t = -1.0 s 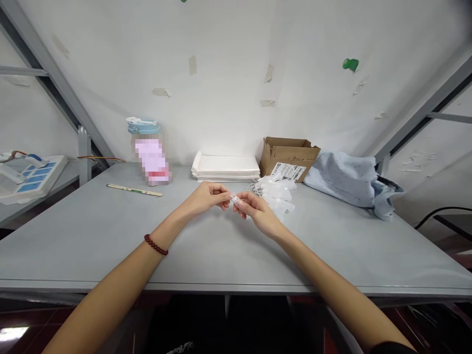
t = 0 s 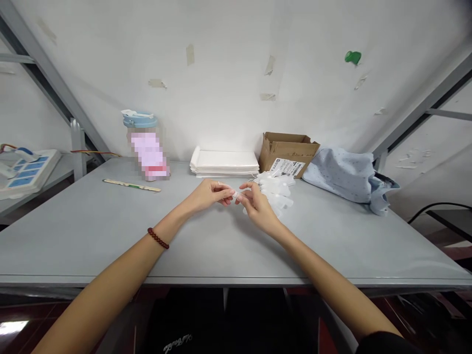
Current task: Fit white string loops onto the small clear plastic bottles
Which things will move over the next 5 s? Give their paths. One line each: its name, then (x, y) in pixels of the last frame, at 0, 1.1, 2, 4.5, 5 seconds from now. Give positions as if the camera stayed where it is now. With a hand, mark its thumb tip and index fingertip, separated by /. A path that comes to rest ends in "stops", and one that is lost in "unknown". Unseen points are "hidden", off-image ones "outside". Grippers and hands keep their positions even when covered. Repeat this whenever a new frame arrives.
paper-wrapped chopsticks: (132, 185) (132, 185) (132, 185) (112, 177) (107, 167)
small clear plastic bottle: (240, 197) (239, 201) (239, 202) (238, 206) (239, 202)
left hand: (236, 193)/(236, 198) (238, 200)/(238, 208) (238, 198)/(234, 209) (102, 189)/(92, 191) (109, 170)/(107, 172)
right hand: (239, 196)/(240, 191) (238, 197)/(242, 192) (236, 195)/(243, 192) (236, 195)/(237, 202) (238, 191)/(239, 198)

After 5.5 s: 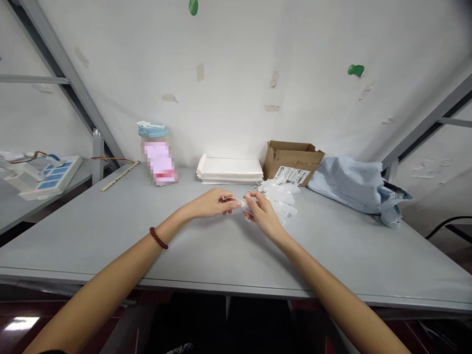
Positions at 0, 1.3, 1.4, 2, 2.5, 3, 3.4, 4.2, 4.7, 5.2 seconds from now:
left hand: (239, 204)/(234, 210) (233, 187)/(233, 192) (229, 185)/(232, 185) (229, 193)/(229, 193) (234, 193)/(233, 191) (233, 193)/(233, 192) (234, 194)/(233, 192) (236, 196)/(234, 192) (236, 197)/(233, 204) (235, 196)/(232, 202)
right hand: (246, 194)/(246, 200) (241, 202)/(241, 205) (242, 202)/(241, 203) (247, 201)/(244, 195) (246, 201)/(244, 196) (246, 201)/(243, 196) (245, 201)/(242, 198) (243, 204)/(240, 200) stops

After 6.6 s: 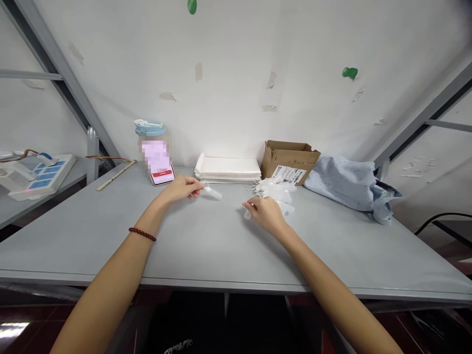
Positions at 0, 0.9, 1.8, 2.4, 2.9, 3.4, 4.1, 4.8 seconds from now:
small clear plastic bottle: hidden hidden (242, 212) (242, 222) stops
left hand: (206, 185)/(202, 191) (211, 204)/(212, 198) (229, 196)/(234, 192) (225, 192)/(224, 189) (230, 197)/(229, 196) (231, 197)/(229, 196) (231, 200)/(230, 195) (231, 205)/(230, 190)
right hand: (247, 203)/(248, 210) (239, 214)/(249, 220) (243, 201)/(241, 196) (247, 199)/(244, 196) (247, 194)/(245, 204) (243, 199)/(238, 206) (242, 200)/(245, 214) (240, 205)/(236, 213)

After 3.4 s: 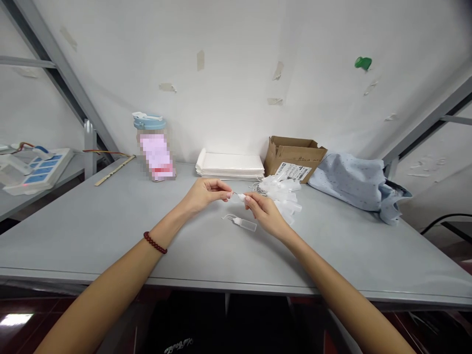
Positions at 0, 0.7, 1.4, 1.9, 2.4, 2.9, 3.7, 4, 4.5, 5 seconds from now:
small clear plastic bottle: (246, 199) (245, 200) (243, 206) (243, 201) (243, 202) (242, 200) (229, 192) (206, 199) (201, 199) hidden
small clear plastic bottle: (246, 224) (246, 224) (246, 224) (246, 224) (246, 224) (246, 224) (246, 224) (246, 224) (246, 220) (244, 206)
left hand: (233, 194)/(231, 193) (234, 198)/(232, 192) (233, 202)/(232, 187) (235, 197)/(232, 202) (235, 200)/(232, 206) (229, 190)/(230, 198) (217, 185)/(214, 194) (194, 197)/(191, 200) (203, 202)/(204, 185) (218, 193)/(216, 180)
right hand: (246, 196)/(240, 203) (245, 198)/(247, 212) (242, 203)/(238, 211) (243, 201)/(238, 206) (242, 204)/(237, 208) (241, 201)/(235, 204) (232, 212)/(238, 187) (236, 226)/(238, 201) (242, 227)/(243, 221) (245, 210)/(241, 205)

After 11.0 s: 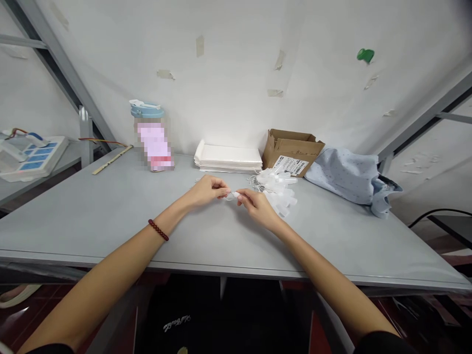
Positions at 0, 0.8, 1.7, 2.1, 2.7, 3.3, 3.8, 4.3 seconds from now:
small clear plastic bottle: (239, 196) (234, 199) (208, 198) hidden hidden hidden hidden hidden
small clear plastic bottle: hidden hidden hidden (265, 200) (270, 194) (248, 191) stops
left hand: (233, 192)/(228, 197) (229, 195)/(223, 204) (214, 200)/(213, 180) (219, 190)/(218, 179) (227, 191)/(229, 189) (236, 187)/(237, 185) (234, 183)/(231, 193) (235, 184)/(231, 195)
right hand: (240, 197)/(234, 202) (235, 205)/(229, 194) (267, 192)/(269, 194) (261, 200)/(265, 198) (265, 192)/(263, 196) (252, 190)/(241, 189) (252, 190)/(242, 191) (252, 190)/(242, 193)

